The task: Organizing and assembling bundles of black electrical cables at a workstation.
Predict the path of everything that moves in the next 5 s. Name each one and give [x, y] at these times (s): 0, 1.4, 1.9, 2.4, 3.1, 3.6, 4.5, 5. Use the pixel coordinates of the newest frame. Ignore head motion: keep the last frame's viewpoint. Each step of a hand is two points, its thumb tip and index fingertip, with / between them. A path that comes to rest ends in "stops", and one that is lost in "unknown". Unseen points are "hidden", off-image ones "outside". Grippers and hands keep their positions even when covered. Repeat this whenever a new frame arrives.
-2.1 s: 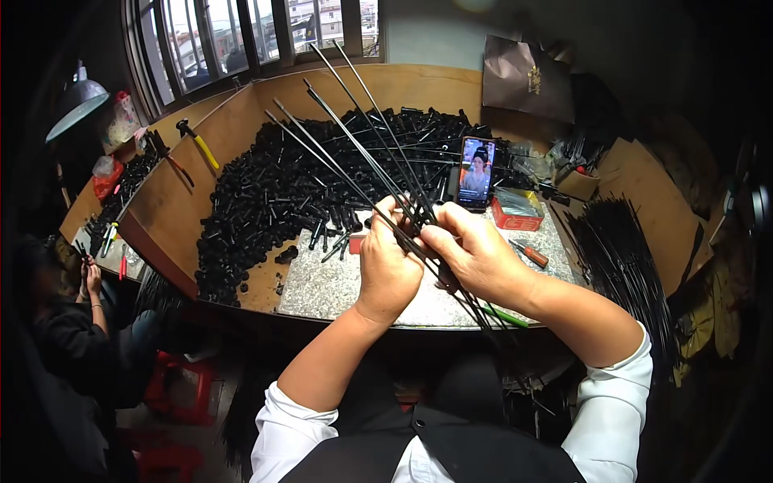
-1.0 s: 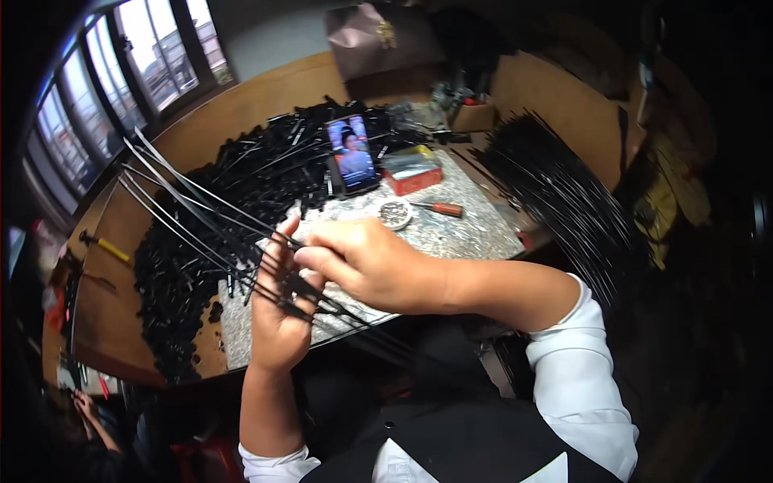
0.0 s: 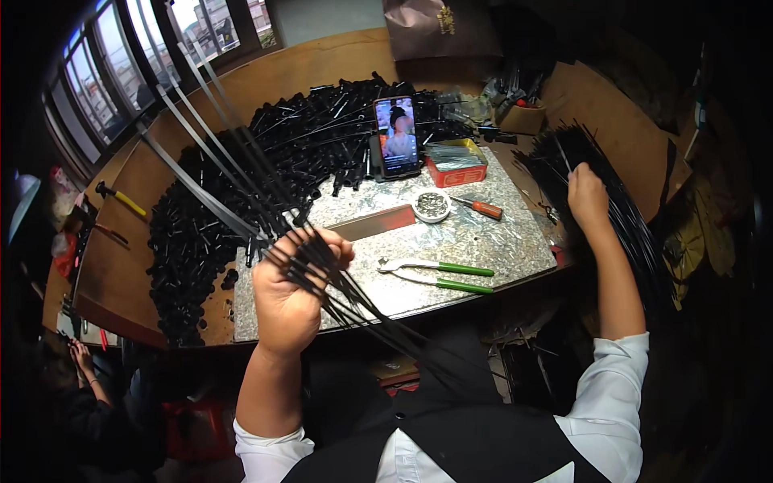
bundle of thin black rods: [308, 260] [310, 213] [353, 299] [359, 274] [350, 272] stops
left hand: [331, 251]/[334, 244] [331, 211]/[335, 189] [355, 347]/[371, 303] [379, 337]/[371, 284] [376, 332]/[370, 284] [373, 327]/[364, 279] [383, 329]/[367, 279] [378, 326]/[371, 285]
right hand: [569, 174]/[575, 178] [383, 312]/[381, 323] [383, 345]/[378, 342] [397, 343]/[392, 329] [370, 340]/[357, 315] [375, 337]/[366, 328] [392, 323]/[380, 306] [445, 277]/[442, 254]

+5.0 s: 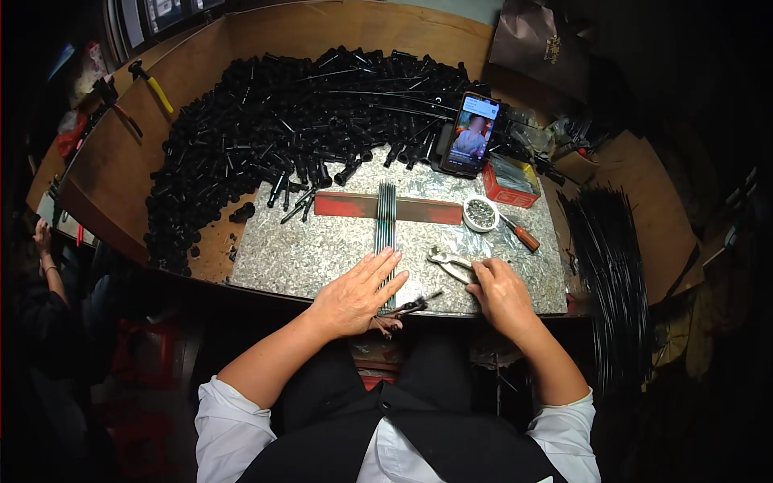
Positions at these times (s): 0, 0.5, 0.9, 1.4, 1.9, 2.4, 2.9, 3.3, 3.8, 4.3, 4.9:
left hand: [393, 315]/[402, 271] [379, 296]/[401, 269] [386, 326]/[401, 262] [381, 303]/[399, 262] [376, 296]/[400, 263] [376, 297]/[402, 264] unknown
right hand: [472, 288]/[478, 265] [469, 286]/[474, 265] [474, 246]/[479, 227] [501, 194]/[505, 187] [522, 180]/[521, 173] [527, 181]/[522, 177] [522, 183]/[523, 179] [507, 177]/[504, 171] [434, 197]/[418, 185] [432, 197]/[416, 185] [438, 196]/[433, 192]

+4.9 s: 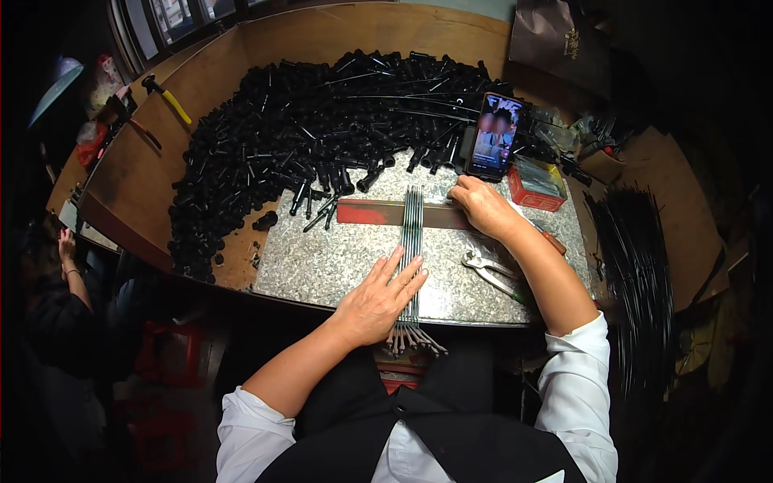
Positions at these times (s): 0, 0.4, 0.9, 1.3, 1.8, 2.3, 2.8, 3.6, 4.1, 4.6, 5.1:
left hand: [396, 307]/[424, 271] [399, 312]/[425, 271] [398, 317]/[424, 271] [398, 318]/[424, 269] [399, 315]/[422, 269] [399, 304]/[422, 269] [400, 305]/[421, 268] [399, 305]/[421, 269] [405, 324]/[424, 269] unknown
right hand: [461, 202]/[457, 198] [457, 203]/[449, 196] [446, 198]/[440, 194] [446, 200]/[444, 197] [481, 180]/[476, 175] [551, 186]/[548, 183] [547, 186]/[547, 180] [542, 180]/[538, 177] [457, 201]/[447, 190] stops

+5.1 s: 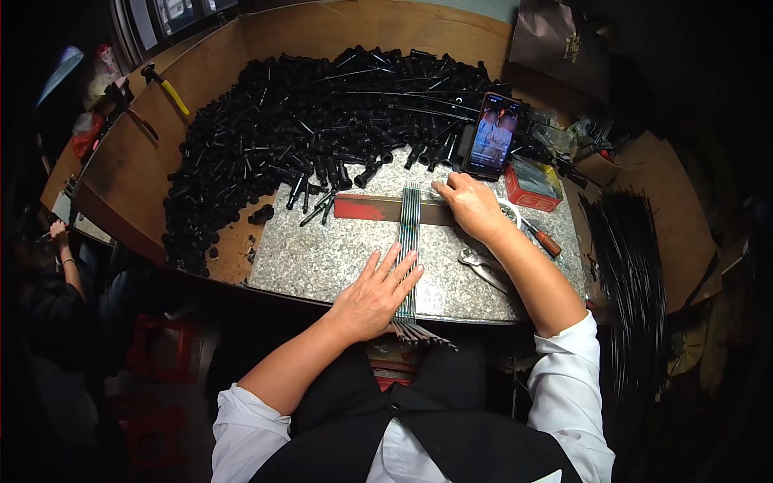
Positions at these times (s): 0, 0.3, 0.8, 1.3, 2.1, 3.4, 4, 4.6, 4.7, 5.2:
bundle of thin black rods: [408, 251] [408, 251] [407, 252] hidden hidden hidden hidden [406, 251] [406, 251] [416, 267]
thin silver wire: hidden hidden hidden hidden hidden hidden hidden hidden [551, 158] [532, 197]
right hand: [451, 198]/[442, 187] [455, 198]/[449, 189] [451, 199]/[446, 191] [445, 197]/[437, 188] [440, 195]/[430, 185] [437, 197]/[422, 180] [544, 185]/[540, 181] [544, 181]/[548, 178] [548, 180]/[550, 176] [507, 284]/[497, 255]

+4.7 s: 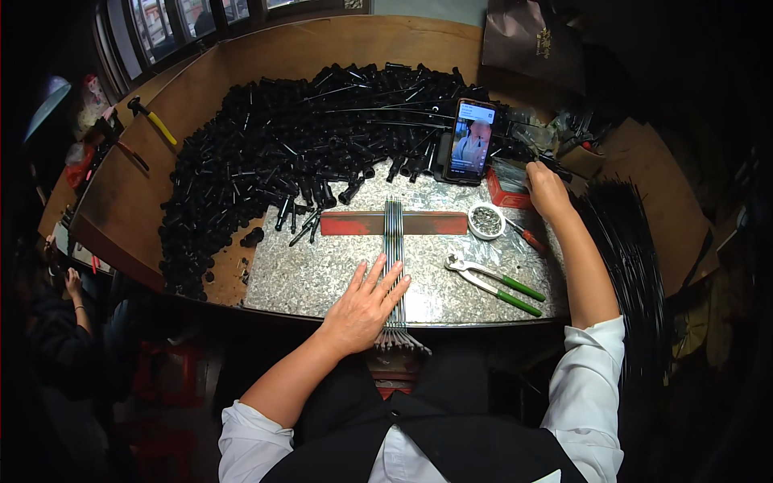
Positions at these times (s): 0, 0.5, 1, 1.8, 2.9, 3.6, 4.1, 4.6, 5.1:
bundle of thin black rods: [394, 262] [396, 277] [401, 298] [397, 302] [395, 316] [403, 333] [422, 311] [418, 292] [360, 297]
thin silver wire: [531, 157] [511, 197] [443, 310] [437, 311] [443, 324] [369, 348] hidden hidden hidden
left hand: [387, 313]/[406, 277] [417, 365]/[424, 279] [423, 326]/[435, 306] [419, 323]/[427, 308] [437, 356]/[437, 319] [429, 363]/[428, 329] [411, 345]/[419, 289] [435, 282]/[430, 277] [338, 278]/[348, 275]
right hand: [531, 179]/[532, 175] [490, 286]/[475, 259] [481, 331]/[454, 315] [482, 324]/[449, 310] [487, 326]/[459, 317] [410, 365]/[397, 335] [434, 323]/[439, 302] outside [416, 315]/[387, 311]

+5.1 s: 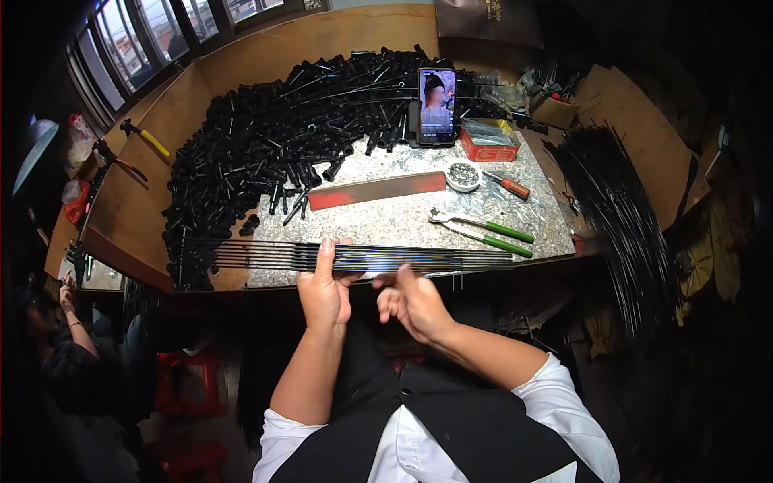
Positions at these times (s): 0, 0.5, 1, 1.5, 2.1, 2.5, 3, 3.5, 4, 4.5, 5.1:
bundle of thin black rods: [350, 257] [486, 183] [404, 277] [418, 272] [418, 285] [418, 294] [405, 295] [411, 295] [398, 299] stops
black plastic sleeve: hidden hidden hidden hidden hidden hidden hidden hidden [236, 204] [308, 229] [366, 250]
left hand: [327, 241]/[337, 239] [415, 320]/[425, 314] [369, 292]/[376, 289] [360, 244]/[357, 217] [438, 284]/[435, 225] [364, 270]/[347, 240] [385, 264]/[390, 255] [255, 213]/[250, 205] [245, 208]/[239, 206] [307, 223]/[307, 208] [360, 247]/[366, 228]
right hand: [405, 266]/[379, 269] [454, 185]/[444, 203] [389, 317]/[394, 308] [398, 318]/[403, 312] [406, 297]/[388, 292] [400, 287]/[397, 290] [397, 288]/[395, 295] [402, 282]/[398, 291] [386, 285]/[382, 294] [392, 282]/[391, 292] [390, 283]/[389, 295]

